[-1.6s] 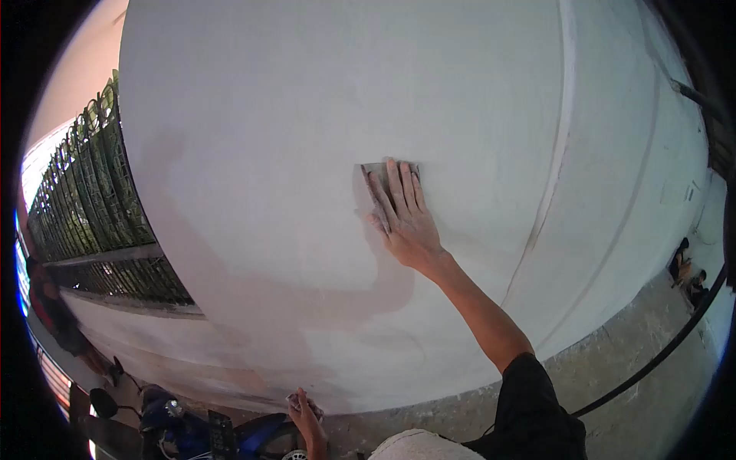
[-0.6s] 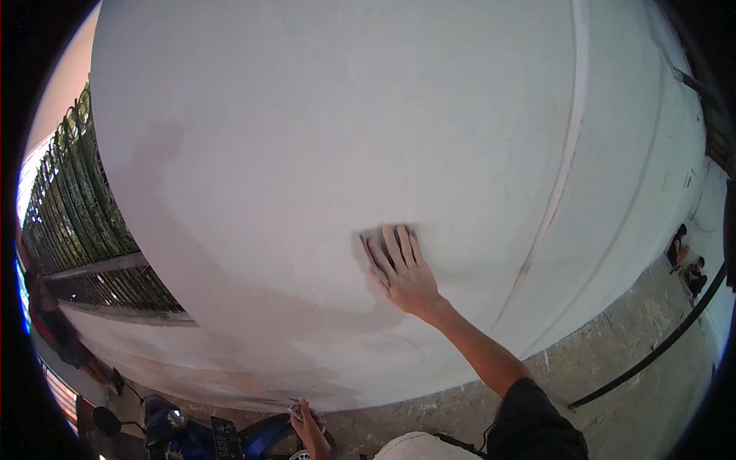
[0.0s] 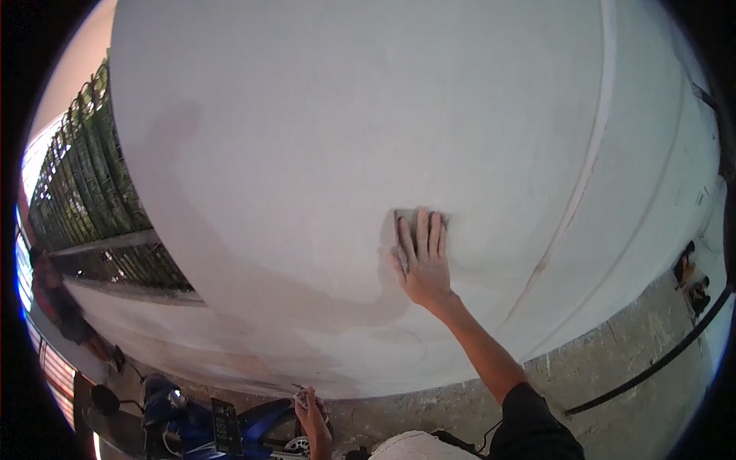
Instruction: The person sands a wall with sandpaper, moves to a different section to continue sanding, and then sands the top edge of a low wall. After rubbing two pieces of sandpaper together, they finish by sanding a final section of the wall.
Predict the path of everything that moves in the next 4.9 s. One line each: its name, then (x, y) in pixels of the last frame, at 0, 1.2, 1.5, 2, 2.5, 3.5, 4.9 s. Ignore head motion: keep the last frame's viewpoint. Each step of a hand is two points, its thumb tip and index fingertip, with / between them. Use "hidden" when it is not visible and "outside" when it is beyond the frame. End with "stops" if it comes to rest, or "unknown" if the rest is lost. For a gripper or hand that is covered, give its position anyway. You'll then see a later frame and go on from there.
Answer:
flat folded sandpaper: (420, 232) (299, 247) (291, 170) (440, 132) (506, 164) (490, 170) (391, 53)
small crumpled sandpaper: (304, 400) (276, 408) (274, 407) hidden hidden (417, 369) (303, 420)
left hand: (308, 387)/(312, 397) (275, 400)/(284, 409) (274, 398)/(282, 409) outside unknown
right hand: (390, 254)/(402, 220) (304, 276)/(279, 245) (284, 206)/(262, 165) (414, 161)/(419, 111) (474, 181)/(488, 142) (482, 203)/(478, 161) (355, 97)/(345, 51)

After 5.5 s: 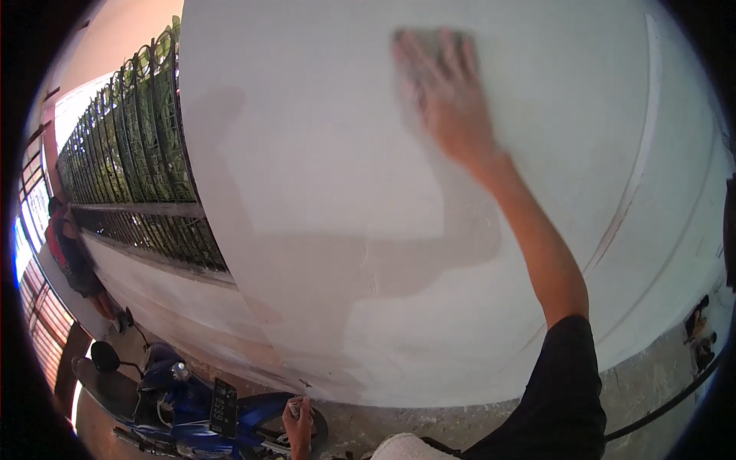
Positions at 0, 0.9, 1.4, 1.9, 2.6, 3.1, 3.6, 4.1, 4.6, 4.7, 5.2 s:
flat folded sandpaper: (435, 63) (382, 62) (316, 84) (266, 104) (282, 276) (282, 267) (311, 254) (390, 202) (490, 207) (505, 214) (576, 223)
small crumpled sandpaper: (297, 408) (278, 415) (259, 425) (246, 436) (251, 442) (252, 445) (250, 439) (252, 433) (275, 414) (279, 411) (310, 397)
left hand: (305, 399)/(307, 403) (286, 407)/(289, 409) (266, 417)/(269, 419) (251, 426)/(255, 428) (253, 434)/(257, 434) (255, 433)/(260, 436) (253, 429)/(258, 431) (257, 423)/(262, 425) (287, 406)/(289, 409) (288, 404)/(289, 407) (324, 391)/(323, 393)
right hand: (419, 83)/(402, 44) (361, 88)/(348, 52) (299, 123)/(280, 90) (257, 143)/(235, 113) (288, 293)/(266, 275) (286, 288)/(263, 267) (308, 272)/(289, 247) (361, 223)/(367, 186) (448, 224)/(466, 190) (470, 220)/(499, 190) (557, 217)/(584, 212)

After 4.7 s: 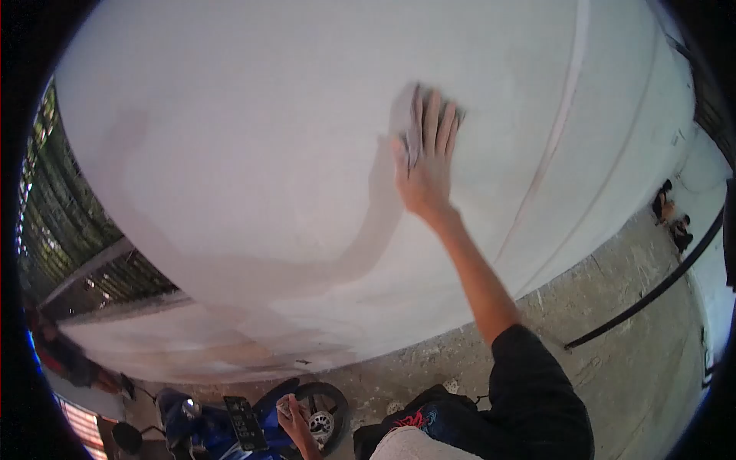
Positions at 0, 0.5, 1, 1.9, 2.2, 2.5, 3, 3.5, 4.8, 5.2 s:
flat folded sandpaper: (432, 122) (517, 116) (561, 197) (607, 114) (581, 163) (609, 121) (602, 124) (584, 129) (539, 194) (532, 192)
small crumpled sandpaper: (285, 407) (307, 381) (367, 343) (482, 292) (482, 289) (484, 285) (494, 294) (497, 296) (498, 308) (500, 301)
left hand: (289, 396)/(293, 398) (317, 369)/(317, 371) (379, 334)/(377, 336) (490, 284)/(488, 287) (491, 281)/(488, 284) (492, 277)/(489, 280) (501, 287)/(497, 289) (505, 289)/(501, 293) (505, 297)/(499, 301) (507, 292)/(503, 296)
right hand: (394, 140)/(418, 99) (494, 114)/(523, 105) (549, 200)/(564, 182) (594, 110)/(604, 102) (571, 164)/(579, 146) (602, 120)/(605, 106) (589, 129)/(596, 114) (568, 141)/(576, 121) (527, 206)/(529, 187) (520, 204)/(523, 184)

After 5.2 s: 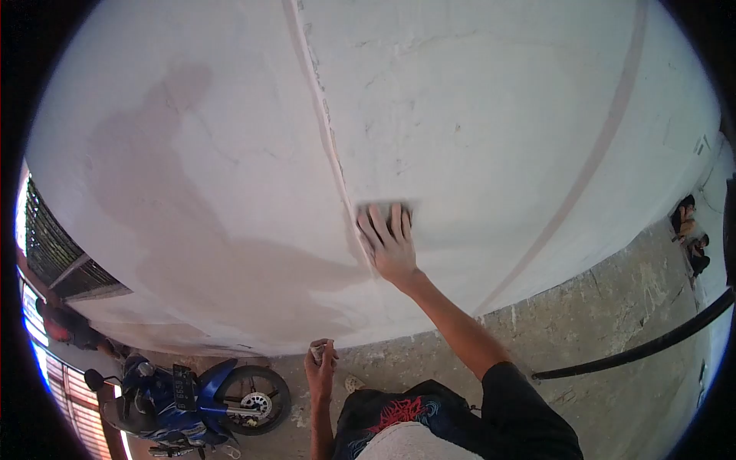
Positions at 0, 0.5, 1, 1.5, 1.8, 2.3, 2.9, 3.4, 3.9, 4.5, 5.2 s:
flat folded sandpaper: (384, 223) (383, 210) (515, 137) (543, 155) (513, 181) (587, 173) (588, 158) (589, 155) (570, 155) (510, 214) (503, 218)
small crumpled sandpaper: (317, 351) (324, 350) (331, 325) (354, 290) (381, 290) (446, 290) (470, 299) (467, 310) (471, 313) (449, 327) (388, 341)
left hand: (329, 344)/(331, 345) (334, 342)/(337, 343) (342, 318)/(343, 320) (367, 287)/(367, 290) (395, 286)/(394, 289) (459, 284)/(456, 288) (481, 292)/(477, 295) (477, 299)/(474, 303) (481, 302)/(477, 305) (459, 316)/(455, 320) (398, 330)/(395, 333)
right hand: (362, 238)/(359, 214) (351, 228)/(357, 196) (477, 131)/(518, 118) (528, 146)/(549, 144) (487, 180)/(517, 170) (574, 168)/(588, 162) (567, 158)/(586, 142) (566, 158)/(587, 139) (544, 167)/(561, 140) (487, 232)/(492, 209) (477, 226)/(497, 203)

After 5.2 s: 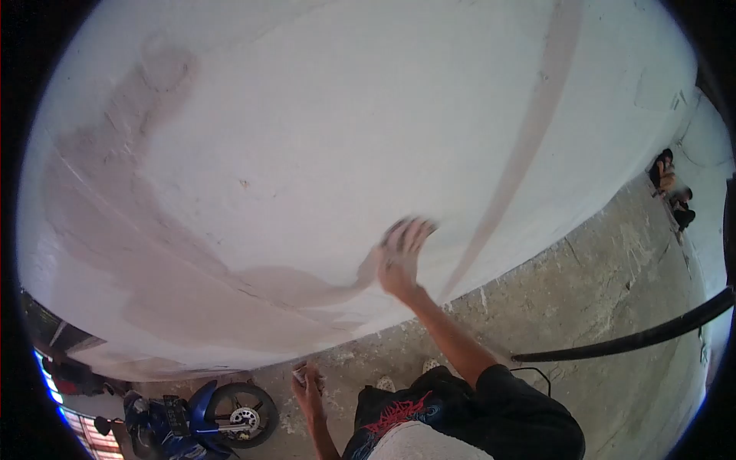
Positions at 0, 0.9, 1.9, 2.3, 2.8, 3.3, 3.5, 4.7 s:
flat folded sandpaper: (406, 236) (400, 257) outside outside hidden hidden hidden hidden
small crumpled sandpaper: (301, 375) (268, 410) outside outside hidden hidden hidden hidden
left hand: (308, 365)/(309, 366) (271, 400)/(275, 399) outside outside unknown
right hand: (374, 249)/(396, 219) (421, 248)/(404, 240) outside outside unknown

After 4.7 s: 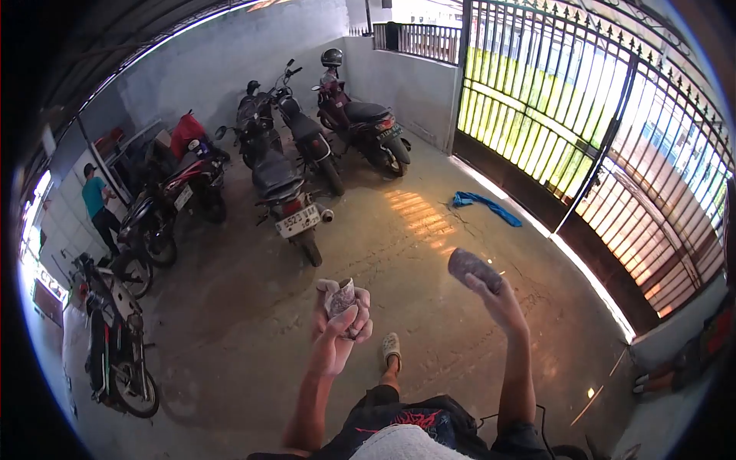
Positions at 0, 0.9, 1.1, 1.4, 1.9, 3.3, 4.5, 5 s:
flat folded sandpaper: (474, 270) (508, 92) (466, 102) (454, 81) (447, 81) (384, 53) (348, 49) (343, 40)
small crumpled sandpaper: (340, 301) (457, 42) (438, 41) (412, 55) (420, 78) (379, 57) (337, 52) (321, 44)
left hand: (348, 307)/(337, 286) (445, 44)/(460, 34) (430, 44)/(438, 36) (410, 53)/(409, 54) (421, 76)/(420, 77) (381, 56)/(379, 57) (338, 51)/(338, 52) (323, 43)/(322, 44)
right hand: (469, 279)/(467, 270) (508, 91)/(504, 93) (465, 102)/(463, 104) (453, 81)/(452, 83) (447, 80)/(446, 82) (385, 52)/(383, 54) (348, 48)/(348, 50) (342, 39)/(343, 41)

